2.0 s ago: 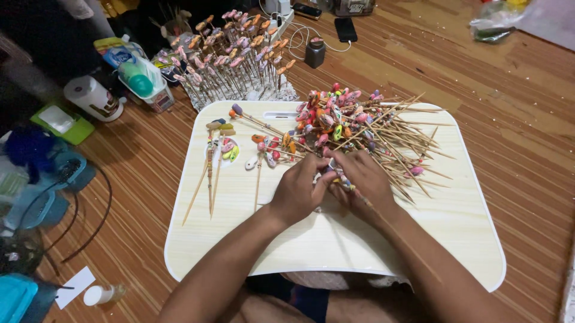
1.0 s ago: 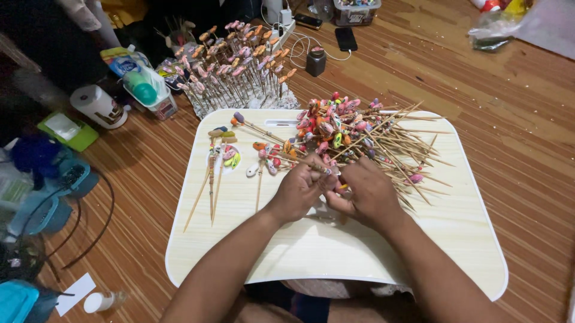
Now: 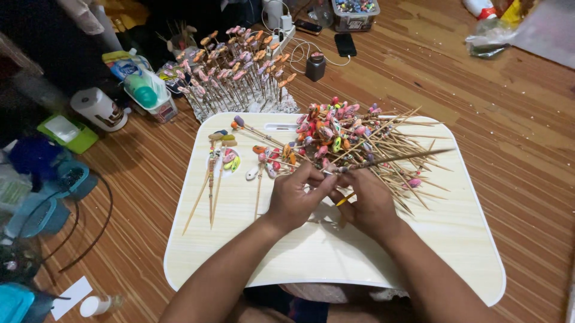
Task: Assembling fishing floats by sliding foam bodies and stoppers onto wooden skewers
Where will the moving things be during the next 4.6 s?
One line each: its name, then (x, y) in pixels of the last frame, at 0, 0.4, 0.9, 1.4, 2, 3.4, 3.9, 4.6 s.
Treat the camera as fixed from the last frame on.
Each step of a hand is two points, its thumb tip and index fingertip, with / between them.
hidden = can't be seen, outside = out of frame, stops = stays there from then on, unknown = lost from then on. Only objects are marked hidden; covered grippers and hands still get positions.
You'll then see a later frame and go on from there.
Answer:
wooden skewer with coloured paint bands: (388, 160) (412, 156) hidden hidden hidden hidden hidden hidden
small yellow-handled craft knife: (343, 200) (338, 200) (364, 197) (353, 191) (357, 184) (356, 187) (352, 189) (357, 175)
purple and white foam float body: (327, 172) (334, 183) (343, 199) (338, 198) (337, 202) (340, 199) (341, 211) (343, 189)
tan foam float body: hidden hidden (338, 196) (331, 197) (329, 202) (328, 195) (327, 205) (330, 189)
left hand: (337, 179)/(323, 183) (336, 183)/(325, 192) (334, 213)/(331, 176) (337, 208)/(340, 187) (341, 211)/(345, 193) (338, 210)/(340, 189) (340, 223)/(343, 203) (336, 198)/(332, 188)
right hand: (330, 188)/(340, 182) (334, 198)/(325, 172) (352, 207)/(333, 186) (352, 201)/(328, 188) (345, 202)/(345, 198) (348, 205)/(343, 194) (348, 212)/(342, 202) (347, 192)/(346, 183)

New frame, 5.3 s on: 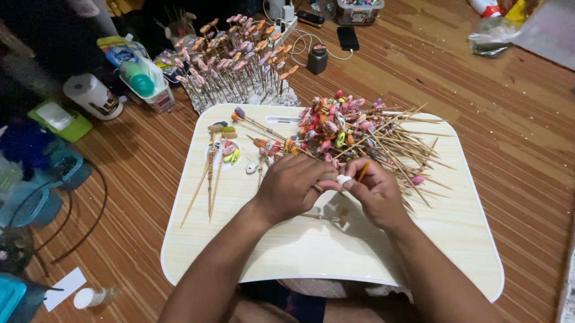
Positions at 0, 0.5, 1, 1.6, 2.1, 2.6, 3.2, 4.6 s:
wooden skewer with coloured paint bands: (305, 214) (262, 190) (263, 203) (302, 210) stops
small yellow-handled craft knife: (363, 171) (383, 160) (375, 163) (363, 172) (360, 177) (359, 183) (368, 176) (375, 176)
purple and white foam float body: (344, 180) (363, 167) (352, 167) (336, 169) (337, 176) (334, 194) (336, 162) (338, 163)
tan foam float body: (329, 185) hidden hidden hidden hidden hidden (322, 197) (322, 197)
left hand: (336, 182)/(337, 168) (329, 195)/(324, 189) (339, 203)/(328, 188) (340, 185)/(330, 170) (340, 182)/(332, 177) (331, 199)/(324, 184) (333, 170)/(334, 156) (333, 170)/(335, 159)
right hand: (345, 186)/(349, 178) (363, 171)/(367, 164) (353, 173)/(357, 166) (340, 177)/(343, 170) (338, 182)/(337, 177) (340, 191)/(332, 192) (345, 171)/(336, 166) (343, 170)/(348, 156)

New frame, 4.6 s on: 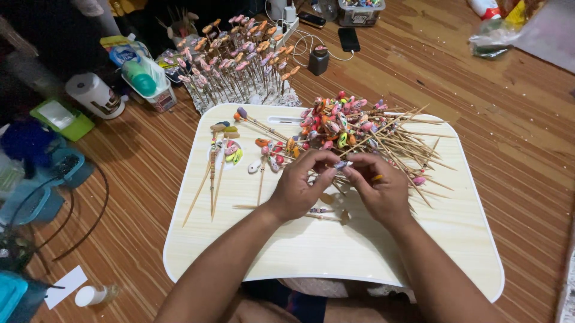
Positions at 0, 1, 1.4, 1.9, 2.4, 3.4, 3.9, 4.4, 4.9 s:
purple and white foam float body: (341, 165) (342, 168) (342, 166) (342, 169) (342, 169) (344, 172) (234, 138) (241, 138) (241, 136)
left hand: (336, 172)/(338, 161) (341, 179)/(337, 166) (341, 173)/(341, 162) (337, 172)/(339, 163) (346, 181)/(338, 158) (338, 176)/(339, 165) (242, 137)/(236, 134) (262, 163)/(251, 154) (234, 150)/(234, 143)
right hand: (346, 172)/(351, 158) (351, 171)/(352, 161) (353, 169)/(350, 160) (349, 176)/(350, 168) (353, 170)/(349, 165) (348, 176)/(349, 165) (353, 165)/(360, 149) stops

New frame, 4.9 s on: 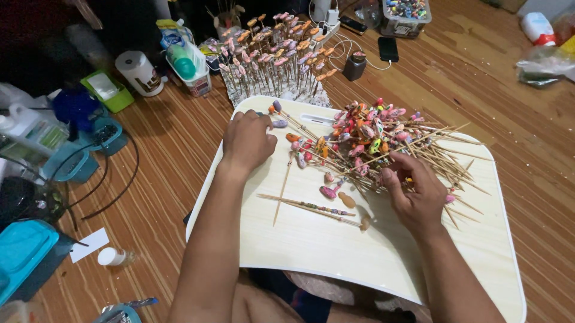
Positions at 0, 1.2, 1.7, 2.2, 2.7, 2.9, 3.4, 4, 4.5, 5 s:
wooden skewer with coloured paint bands: (307, 205) (307, 205) (307, 205) (334, 212) (318, 181) (324, 179) (329, 176) (329, 174) stops
small yellow-handled craft knife: (408, 180) (406, 181) (378, 199) (371, 206) (417, 184) (418, 182) (420, 180) (420, 187) stops
purple and white foam float body: (279, 124) (280, 130) (277, 132) stops
tan foam float body: (346, 199) (346, 199) (349, 200) (351, 200) (386, 169) (384, 166) (385, 168) (389, 175) (389, 179) (385, 178)
left hand: (269, 137)/(269, 131) (280, 135)/(280, 127) (280, 131)/(278, 120) (329, 209)/(329, 197) (341, 189)/(352, 178) (352, 180)/(366, 168) (361, 176)/(372, 168) (363, 177)/(372, 171) (364, 176)/(370, 174) (361, 174)/(364, 173)
right hand: (388, 169)/(393, 154) (386, 169)/(391, 156) (361, 200)/(361, 191) (364, 213)/(365, 202) (384, 183)/(395, 163) (390, 177)/(392, 160) (395, 175)/(392, 166) (388, 179)/(392, 169) (391, 179)/(392, 173) (384, 179)/(389, 171)

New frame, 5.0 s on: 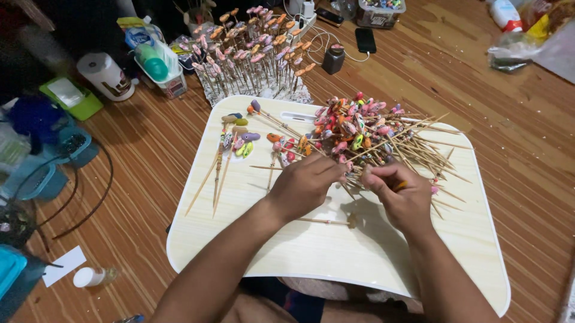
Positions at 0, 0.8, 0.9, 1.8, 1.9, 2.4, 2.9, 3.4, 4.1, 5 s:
wooden skewer with coloured paint bands: (307, 171) (313, 215) (309, 207) hidden hidden hidden hidden (225, 174) stops
small yellow-handled craft knife: (400, 186) (406, 180) (406, 180) (366, 187) (364, 186) (363, 181) (362, 178) (365, 166) (354, 168) (351, 174)
tan foam float body: (367, 175) (360, 220) (355, 207) hidden hidden hidden hidden hidden hidden hidden
wooden skewer with tan foam head: (305, 220) (309, 220) (303, 213) hidden hidden hidden hidden (227, 174) stops
wooden skewer with pink foam head: hidden hidden hidden (328, 165) (328, 165) (317, 160) (295, 122) (412, 95) (429, 114) (430, 197)
left hand: (342, 173)/(345, 171) (341, 227)/(339, 216) (335, 215)/(332, 209) (262, 144)/(248, 133) (268, 148)/(266, 144) (279, 149)/(272, 147) (221, 111)/(224, 116) (336, 162)/(340, 149) (349, 176)/(350, 160) (346, 172)/(351, 156)
right hand: (365, 176)/(369, 167) (383, 162)/(382, 171) (383, 161)/(381, 173) (349, 181)/(348, 168) (345, 181)/(349, 165) (348, 179)/(349, 165) (357, 181)/(348, 164) (369, 173)/(356, 157) (360, 171)/(359, 171) (358, 182)/(355, 177)

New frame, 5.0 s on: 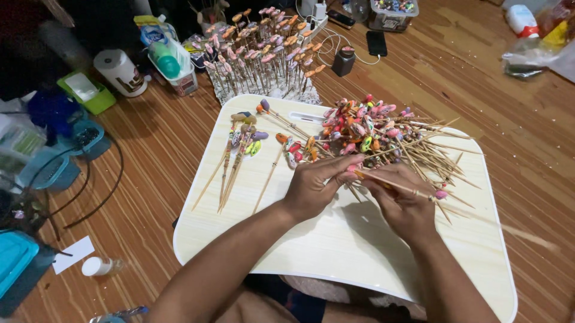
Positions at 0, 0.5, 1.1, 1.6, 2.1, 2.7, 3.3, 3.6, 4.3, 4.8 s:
small yellow-handled craft knife: (360, 176) (363, 182) (362, 181) (361, 181) (365, 178) (366, 178) (367, 178) (373, 178) (371, 172) hidden
wooden skewer with pink foam head: (440, 203) (440, 234) (360, 184) (388, 245) (426, 225) (436, 220) (416, 240) (416, 251) (325, 204) (385, 207)
left hand: (356, 174)/(362, 159) (356, 180)/(368, 163) (355, 191)/(367, 173) (348, 179)/(359, 165) (355, 177)/(360, 169) (367, 183)/(367, 168) (364, 184)/(368, 165) (367, 192)/(370, 165) (362, 181)/(365, 166) (361, 177)/(356, 165)
right hand: (367, 184)/(364, 179) (370, 183)/(367, 183) (367, 198)/(378, 191) (363, 190)/(365, 178) (360, 190)/(363, 190) (363, 186)/(371, 185) (365, 184)/(371, 175) (371, 184)/(374, 176) (375, 173)/(371, 180) (356, 182)/(361, 164)

